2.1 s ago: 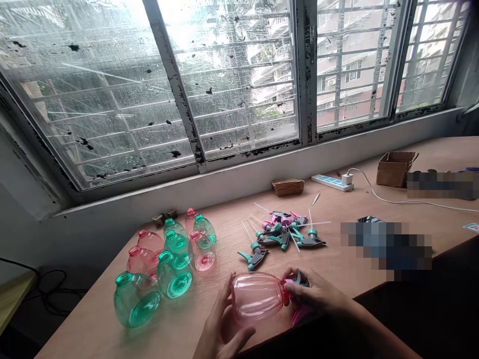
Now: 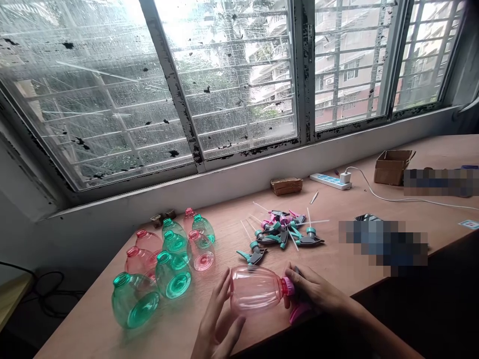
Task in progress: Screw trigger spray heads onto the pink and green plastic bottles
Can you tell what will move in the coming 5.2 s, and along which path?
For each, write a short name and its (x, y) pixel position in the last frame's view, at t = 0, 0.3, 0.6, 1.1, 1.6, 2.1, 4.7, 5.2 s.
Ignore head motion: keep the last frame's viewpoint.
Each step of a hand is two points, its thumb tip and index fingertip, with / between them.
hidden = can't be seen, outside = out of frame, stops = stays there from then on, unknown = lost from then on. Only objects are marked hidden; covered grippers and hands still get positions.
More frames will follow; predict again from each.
pink translucent plastic bottle: (257, 288) (256, 296) (258, 296) (259, 301) (257, 296) (259, 298) (318, 201) (316, 199)
pink and grey trigger spray head: (298, 292) (298, 294) (299, 293) (300, 294) (299, 293) (300, 294) (323, 179) (320, 178)
left hand: (238, 314)/(229, 279) (237, 313)/(229, 276) (242, 320)/(231, 277) (235, 328)/(226, 276) (236, 320)/(230, 278) (238, 320)/(233, 281) unknown
right hand: (285, 270)/(289, 288) (284, 272)/(287, 291) (288, 266)/(281, 281) (288, 267)/(280, 285) (288, 267)/(282, 285) (287, 268)/(284, 289) (308, 197)/(323, 188) (298, 225)/(306, 210)

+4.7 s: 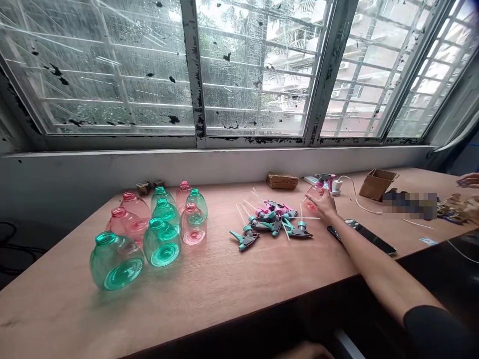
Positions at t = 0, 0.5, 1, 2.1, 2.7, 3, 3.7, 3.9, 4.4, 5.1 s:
pink translucent plastic bottle: (193, 225) (193, 225) (193, 225) (228, 259) (222, 259) (223, 261) (247, 268) stops
pink and grey trigger spray head: hidden hidden hidden (307, 182) (311, 233) (311, 232) (290, 245) (293, 242) (294, 250) (295, 251)
right hand: (305, 193)/(320, 189) (297, 215)/(305, 204) (285, 244)/(282, 238) (300, 185)/(306, 186) (302, 231)/(301, 238) (309, 230)/(306, 238) (285, 248)/(278, 253) (285, 246)/(276, 243) (281, 259)/(274, 251) (282, 258)/(276, 252)

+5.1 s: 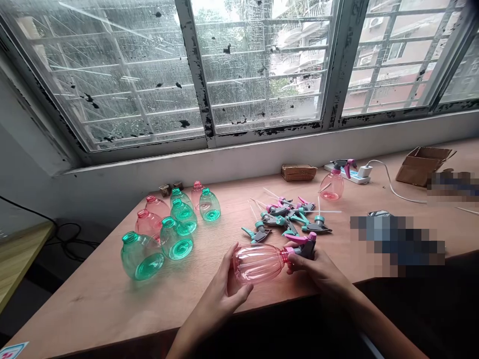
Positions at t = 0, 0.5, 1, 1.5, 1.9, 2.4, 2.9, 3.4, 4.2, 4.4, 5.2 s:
left hand: (250, 283)/(239, 244) (251, 283)/(240, 244) (251, 283)/(240, 244) (252, 284)/(239, 245) (254, 288)/(241, 243) (243, 273)/(234, 243) (252, 287)/(237, 243) (251, 285)/(237, 243) (253, 288)/(236, 243) (252, 285)/(240, 244) (251, 284)/(240, 247)
right hand: (289, 255)/(285, 248) (289, 255)/(284, 246) (290, 254)/(286, 249) (289, 252)/(287, 249) (290, 251)/(287, 250) (292, 249)/(288, 251) stops

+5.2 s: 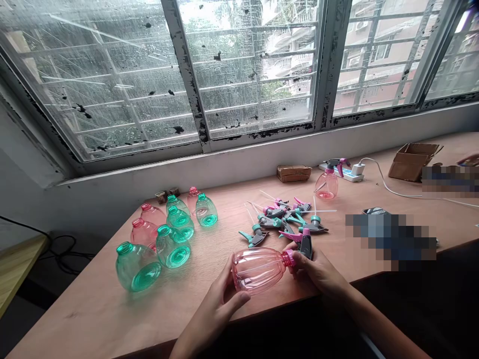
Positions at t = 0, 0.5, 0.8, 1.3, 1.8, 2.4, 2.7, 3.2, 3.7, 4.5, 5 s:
left hand: (248, 290)/(236, 252) (248, 289)/(238, 249) (248, 292)/(237, 251) (252, 299)/(238, 254) (251, 301)/(234, 250) (248, 297)/(235, 252) stops

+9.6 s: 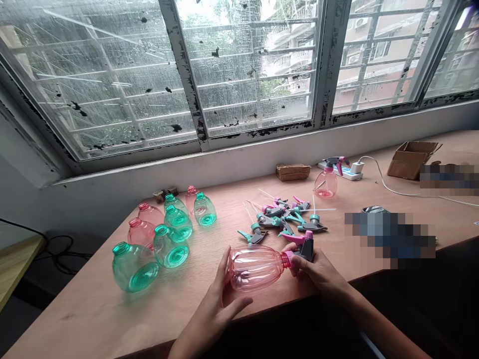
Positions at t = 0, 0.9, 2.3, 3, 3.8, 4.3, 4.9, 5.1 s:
left hand: (247, 294)/(228, 248) (250, 298)/(234, 251) (251, 299)/(236, 251) (246, 294)/(231, 249) (251, 297)/(235, 249) (259, 307)/(234, 248) (250, 296)/(234, 249) (249, 295)/(232, 248)

